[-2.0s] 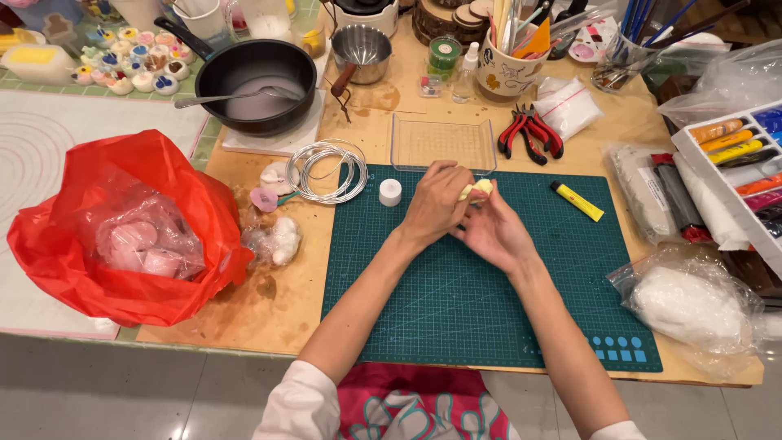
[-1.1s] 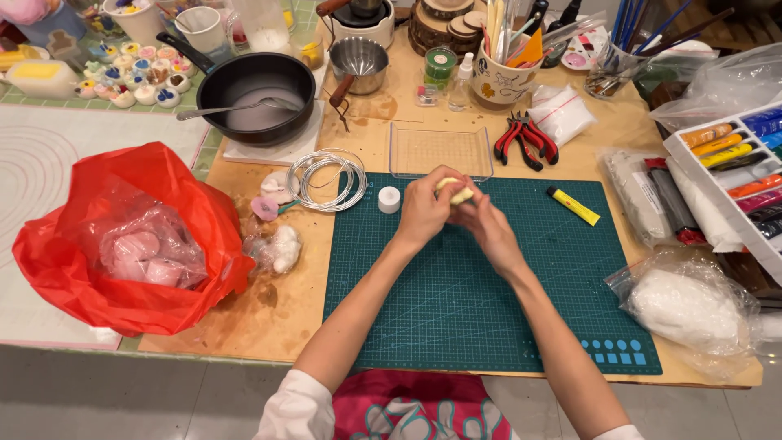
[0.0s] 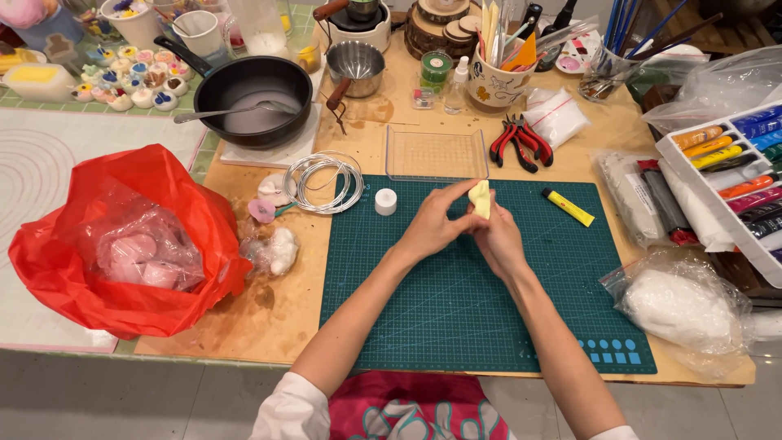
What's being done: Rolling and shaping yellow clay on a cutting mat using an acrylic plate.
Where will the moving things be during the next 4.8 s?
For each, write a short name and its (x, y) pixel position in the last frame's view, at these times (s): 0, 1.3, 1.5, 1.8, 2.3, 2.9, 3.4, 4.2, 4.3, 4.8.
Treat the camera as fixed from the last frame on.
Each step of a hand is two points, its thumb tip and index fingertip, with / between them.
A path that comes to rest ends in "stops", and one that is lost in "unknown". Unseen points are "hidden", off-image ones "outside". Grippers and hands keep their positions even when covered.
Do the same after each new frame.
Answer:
pale yellow clay: (480, 199) (495, 199) (482, 189) (480, 184) (454, 189) (489, 198) (470, 204) (472, 189) (472, 197) (478, 204)
left hand: (484, 223)/(478, 179) (503, 230)/(487, 201) (495, 218)/(471, 183) (478, 217)/(470, 163) (448, 182)/(458, 188) (465, 196)/(475, 171) (480, 234)/(488, 179) (469, 196)/(468, 161) (484, 231)/(478, 169) (487, 209)/(481, 189)
right hand: (493, 193)/(469, 205) (515, 184)/(486, 188) (532, 184)/(472, 171) (512, 188)/(474, 168) (448, 223)/(475, 170) (502, 188)/(468, 191) (478, 202)/(460, 206) (485, 194)/(464, 182) (481, 196)/(460, 187) (492, 196)/(460, 194)

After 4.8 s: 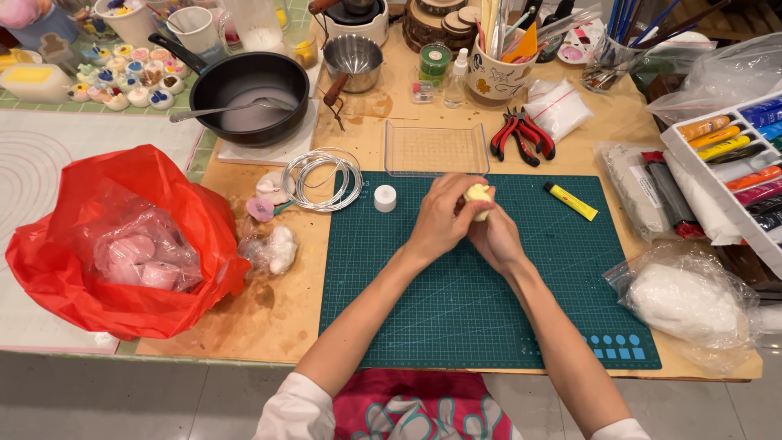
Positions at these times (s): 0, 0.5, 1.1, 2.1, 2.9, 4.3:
pale yellow clay: (479, 198) (459, 192) (493, 206) (480, 188) (402, 158) (467, 208)
left hand: (488, 203)/(483, 183) (451, 170)/(465, 173) (497, 228)/(502, 181) (470, 200)/(477, 177) (403, 150)/(424, 142) (470, 189)/(477, 185)
right hand: (494, 190)/(461, 188) (464, 201)/(455, 174) (512, 186)/(478, 183) (550, 176)/(470, 178) (520, 176)/(449, 182) (483, 200)/(456, 195)

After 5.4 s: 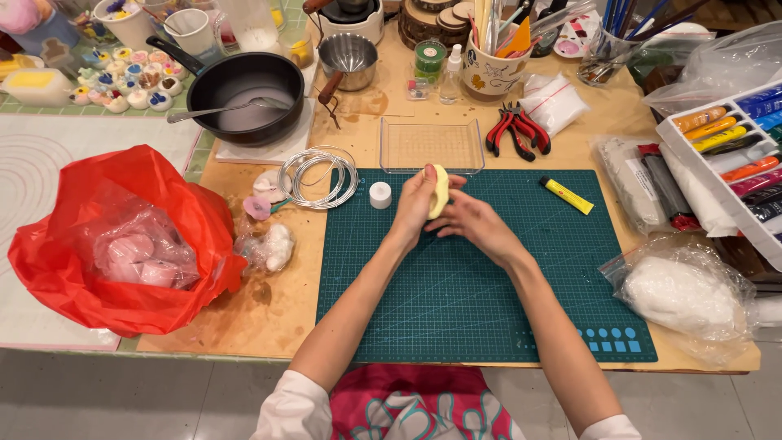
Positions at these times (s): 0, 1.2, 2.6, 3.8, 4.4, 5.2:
pale yellow clay: (439, 191) (455, 189) (506, 222) (453, 286) (450, 288) (452, 298)
clear gridded acrylic plate: (431, 145) (431, 145) (431, 145) (445, 235) (453, 300) (463, 314)
left hand: (429, 164)/(456, 181) (456, 176)/(453, 178) (408, 140)/(402, 129) (380, 239)/(368, 204) (399, 290)/(394, 245) (404, 314)/(417, 267)
right hand: (449, 207)/(433, 187) (485, 185)/(439, 198) (527, 183)/(491, 195) (531, 284)/(515, 253) (457, 356)/(446, 260) (467, 368)/(463, 272)

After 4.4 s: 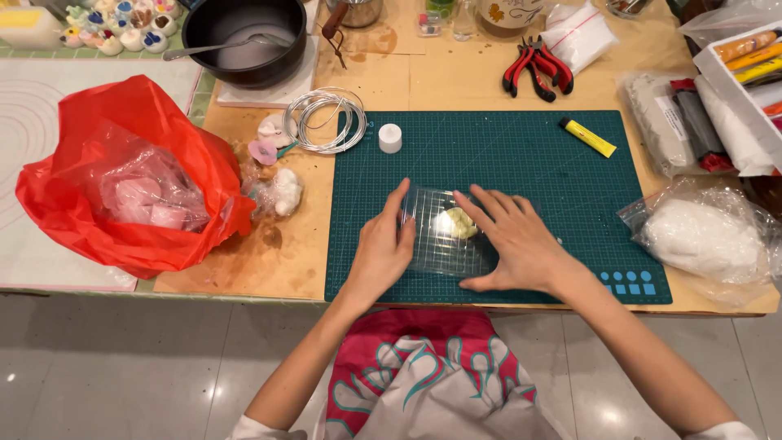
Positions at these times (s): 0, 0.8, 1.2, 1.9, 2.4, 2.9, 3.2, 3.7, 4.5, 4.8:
pale yellow clay: (458, 224) (460, 234) (455, 202) (452, 209) (453, 217) (450, 235) (448, 201) (450, 224) (443, 193) (447, 222)
clear gridded acrylic plate: (462, 233) (472, 247) (467, 182) (463, 189) (462, 213) (460, 256) (458, 180) (458, 230) (450, 174) (456, 237)
left hand: (408, 223)/(402, 178) (412, 247)/(426, 200) (413, 176)/(432, 155) (410, 193)/(429, 173) (410, 227)/(430, 197) (407, 260)/(434, 240) (408, 186)/(426, 161) (403, 244)/(428, 216) (401, 186)/(417, 159) (400, 254)/(421, 224)
right hand: (465, 287)/(456, 192) (474, 298)/(472, 205) (466, 229)/(465, 148) (461, 235)/(461, 159) (461, 260)/(462, 177) (463, 300)/(464, 212) (456, 224)/(455, 150) (462, 279)/(460, 195) (454, 215)/(454, 122) (463, 284)/(456, 185)

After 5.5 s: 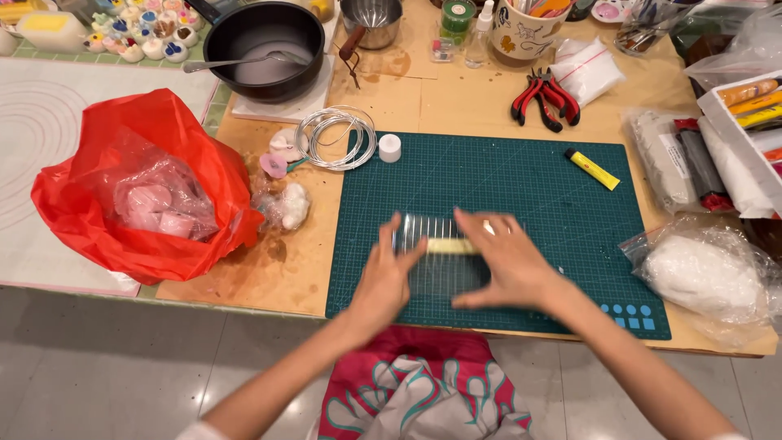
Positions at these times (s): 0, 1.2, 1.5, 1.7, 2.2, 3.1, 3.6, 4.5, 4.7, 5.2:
pale yellow clay: (451, 246) (442, 252) (440, 213) (446, 246) (446, 223) (437, 253) (442, 242) (448, 219) stops
clear gridded acrylic plate: (456, 257) (455, 274) (450, 194) (454, 263) (453, 210) (449, 280) (451, 248) (448, 202) (447, 207) (449, 195)
left hand: (397, 274)/(423, 243) (397, 284)/(422, 256) (400, 196)/(417, 175) (396, 276)/(421, 246) (401, 218)/(419, 192) (389, 292)/(418, 262) (395, 269)/(419, 233) (396, 217)/(418, 186) (392, 226)/(418, 190) (401, 207)/(419, 179)
right hand: (458, 307)/(460, 210) (458, 321)/(455, 225) (447, 232)/(450, 141) (458, 309)/(453, 211) (454, 252)/(454, 153) (454, 326)/(451, 231) (451, 295)/(448, 197) (500, 171)/(492, 160) (500, 176)/(494, 169) (498, 162)/(488, 162)

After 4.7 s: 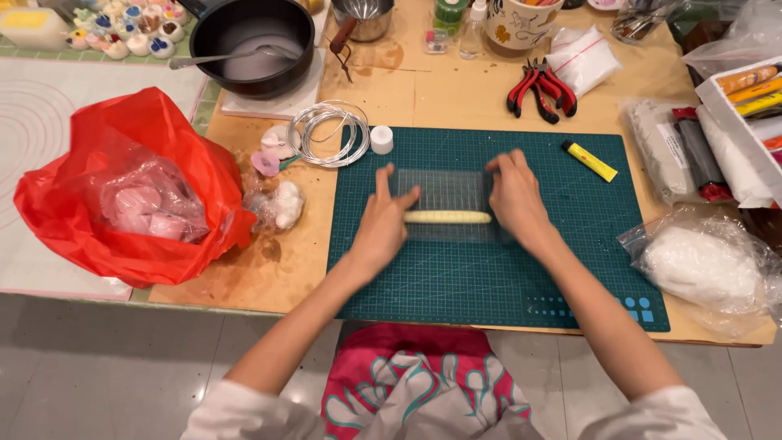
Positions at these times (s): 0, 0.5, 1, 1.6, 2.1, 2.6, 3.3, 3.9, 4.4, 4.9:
pale yellow clay: (447, 218) (447, 212) (443, 216) (444, 220) (441, 238) (440, 249) (436, 245) (434, 233) (442, 215) (451, 214)
clear gridded acrylic plate: (446, 205) (448, 193) (442, 197) (443, 201) (441, 248) (442, 272) (439, 260) (438, 239) (450, 185) (629, 149)
left hand: (392, 224)/(417, 188) (400, 205)/(418, 177) (393, 214)/(413, 182) (394, 216)/(416, 185) (386, 266)/(411, 233) (387, 285)/(414, 251) (387, 274)/(408, 243) (383, 264)/(406, 227) (403, 183)/(411, 161) (450, 221)/(447, 211)
right hand: (499, 174)/(492, 167) (496, 161)/(486, 160) (491, 167)/(479, 164) (494, 172)/(481, 169) (499, 224)/(486, 209) (500, 242)/(486, 227) (496, 232)/(487, 226) (492, 211)/(482, 204) (507, 149)/(491, 142) (659, 158)/(652, 141)

